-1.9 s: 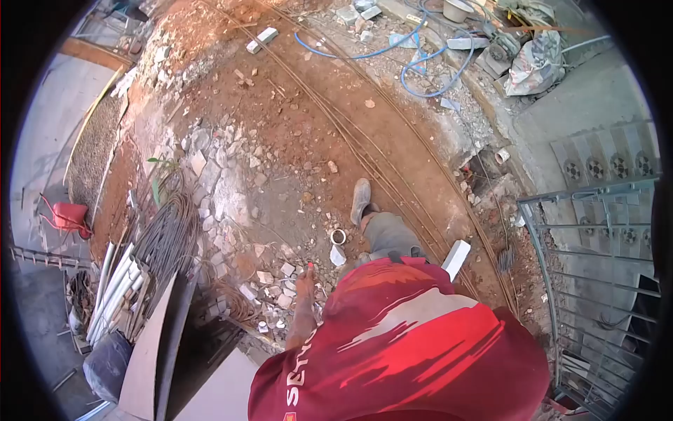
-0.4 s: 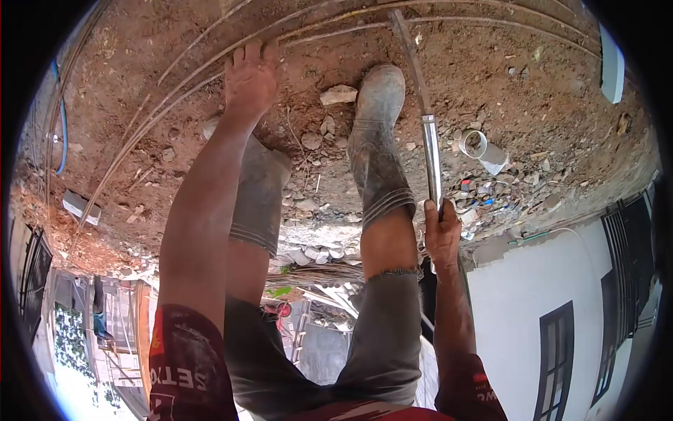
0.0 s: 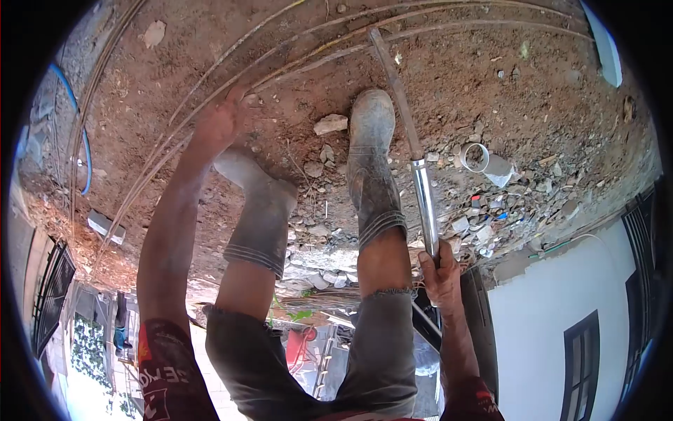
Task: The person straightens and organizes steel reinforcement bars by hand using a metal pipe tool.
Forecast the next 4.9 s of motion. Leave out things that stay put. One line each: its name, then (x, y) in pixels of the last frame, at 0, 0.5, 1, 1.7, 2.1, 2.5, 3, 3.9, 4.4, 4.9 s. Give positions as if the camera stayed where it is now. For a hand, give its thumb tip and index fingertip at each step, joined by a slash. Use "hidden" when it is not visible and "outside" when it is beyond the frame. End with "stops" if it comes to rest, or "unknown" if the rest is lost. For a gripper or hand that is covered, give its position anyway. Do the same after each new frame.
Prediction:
metal pipe rebar bending tool: (417, 163) (393, 192) (344, 172) (297, 137) (359, 149) (417, 190) (424, 181) (425, 199) (417, 196) (421, 213)
long rusty steel rebar: (347, 38) (338, 41) (330, 35) (330, 35) (330, 35) (330, 35) (331, 42) (352, 25) (337, 22) outside
left hand: (246, 102)/(240, 85) (249, 90)/(247, 79) (317, 124)/(318, 133) (312, 142)/(291, 139) (377, 172)/(357, 176) (262, 125)/(245, 102) (258, 89)/(250, 70) (223, 103)/(225, 91) (230, 85)/(229, 78) (212, 70)/(201, 55)
right hand: (424, 252)/(434, 246) (393, 298)/(379, 282) (333, 261)/(331, 282) (248, 231)/(255, 235) (335, 254)/(342, 256) (409, 265)/(411, 275) (425, 263)/(417, 277) (417, 300)/(408, 303) (410, 297)/(402, 303) (415, 287)/(406, 298)

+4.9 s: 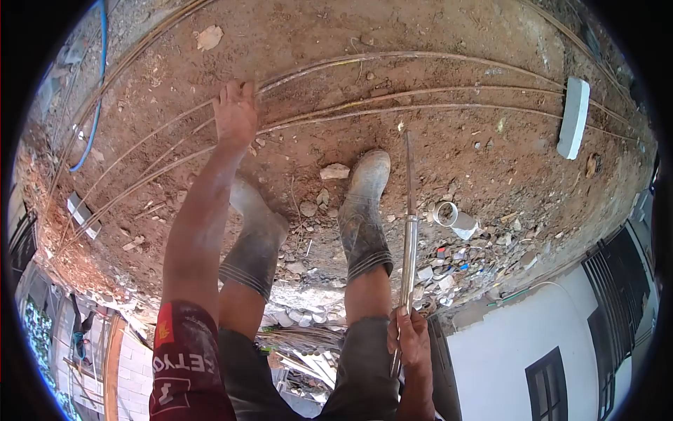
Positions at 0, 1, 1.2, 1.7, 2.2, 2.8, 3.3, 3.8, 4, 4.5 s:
metal pipe rebar bending tool: (409, 250) (399, 244) (399, 240) (414, 237) (405, 245) (382, 232) (364, 226) (347, 213) (350, 217) (317, 211)
long rusty steel rebar: (347, 60) (325, 66) (347, 61) (352, 96) (356, 116) (352, 117) (356, 115) (351, 105) stops
left hand: (256, 97)/(250, 80) (261, 113)/(245, 96) (262, 105)/(243, 93) (264, 122)/(254, 123) (273, 140)/(267, 136) (273, 136)/(267, 132) (275, 135)/(270, 131) (315, 155)/(305, 153) (380, 204)/(356, 209) (332, 208)/(315, 213)
right hand: (402, 308)/(393, 319) (399, 305)/(390, 320) (396, 306)/(390, 317) (411, 315)/(400, 325) (409, 318)/(396, 333) (381, 302)/(372, 317) (358, 291)/(348, 302) (329, 282)/(331, 302) (320, 289)/(327, 305) (273, 271)/(274, 283)

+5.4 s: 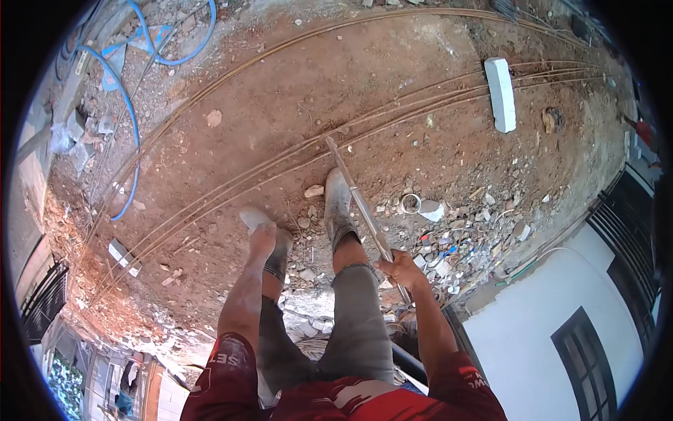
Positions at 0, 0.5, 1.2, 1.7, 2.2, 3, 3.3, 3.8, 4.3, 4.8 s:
metal pipe rebar bending tool: (367, 216) (385, 231) (368, 225) (377, 250) hidden hidden hidden hidden (414, 243) (425, 258)
long rusty steel rebar: (321, 139) (321, 139) (343, 136) (498, 90) stops
left hand: (274, 224)/(268, 224) (280, 169)/(267, 151) (271, 174)/(268, 159) (273, 158)/(261, 139) (162, 282)/(159, 273) (281, 325)/(281, 323) (280, 324)/(280, 321) (270, 318)/(266, 314) (241, 288)/(240, 285) (245, 226)/(239, 217)
right hand: (377, 265)/(383, 267) (380, 275)/(384, 281) (363, 269)/(366, 279) (368, 289)/(371, 297) (373, 308)/(375, 300) (363, 218)/(357, 198) (316, 214)/(310, 192) (276, 268)/(276, 245) (412, 285)/(417, 282) (409, 281)/(411, 277)

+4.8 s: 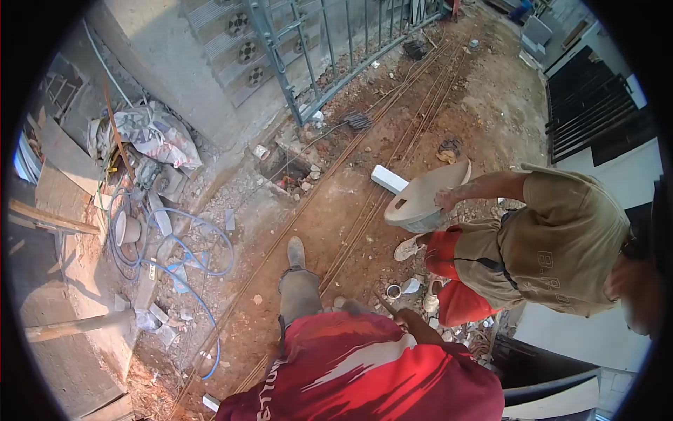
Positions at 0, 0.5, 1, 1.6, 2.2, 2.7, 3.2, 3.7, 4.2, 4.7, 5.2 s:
metal pipe rebar bending tool: (391, 308) hidden hidden (460, 219) (462, 113) (414, 122) (414, 130) (413, 128) stops
left hand: (291, 335)/(287, 332) (232, 239)/(233, 246) (306, 173)/(303, 178) (305, 188)/(298, 193) (350, 128)/(346, 135) (358, 120)/(348, 119) (363, 110)/(353, 111) (360, 129)/(352, 121) (361, 131)/(354, 126) (365, 127)/(360, 125) (365, 134)/(358, 131)
right hand: (387, 325)/(394, 324) (339, 330)/(346, 337) (383, 251)/(385, 260) (456, 232)/(460, 236) (466, 122)/(466, 124) (419, 125)/(421, 128) stops

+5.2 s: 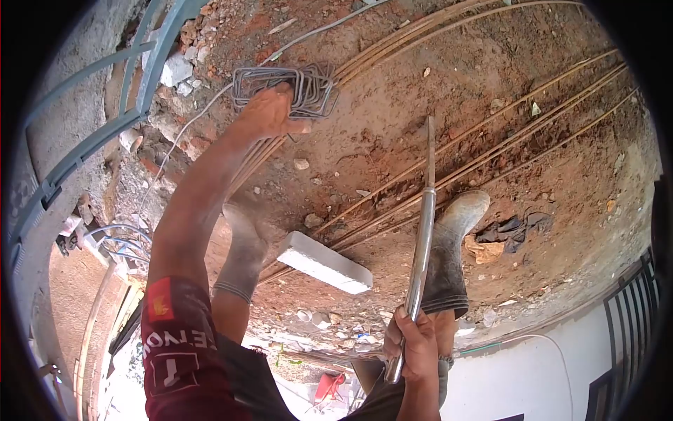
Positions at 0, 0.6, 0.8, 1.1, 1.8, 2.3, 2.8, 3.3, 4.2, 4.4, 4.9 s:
bundle of rectangular steel stirrups: (285, 92) (282, 88) (283, 92) (283, 91) (279, 99) (282, 105) (282, 106) (296, 122) (322, 138) (326, 138) (325, 132)
left hand: (297, 128)/(287, 104) (293, 115)/(278, 102) (295, 124)/(277, 111) (299, 120)/(280, 102) (290, 128)/(269, 107) (291, 131)/(272, 123) (291, 129)/(277, 123) (310, 139)/(297, 137) (329, 153)/(328, 143) stops

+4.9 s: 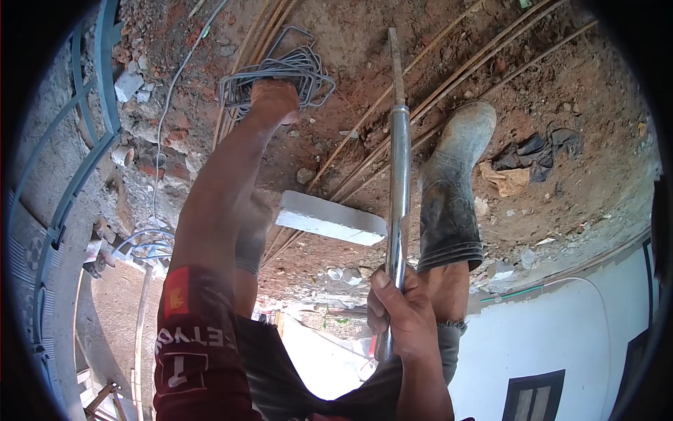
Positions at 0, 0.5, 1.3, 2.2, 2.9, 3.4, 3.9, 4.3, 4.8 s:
metal pipe rebar bending tool: (400, 189) (418, 210) (570, 359) hidden hidden hidden hidden hidden hidden
bundle of rectangular steel stirrups: (276, 81) (256, 113) hidden hidden hidden hidden hidden hidden hidden
left hand: (286, 104)/(282, 95) (263, 139)/(258, 130) unknown
right hand: (378, 274)/(379, 287) (394, 280)/(392, 289) (504, 406)/(501, 398) (612, 382)/(606, 387) unknown

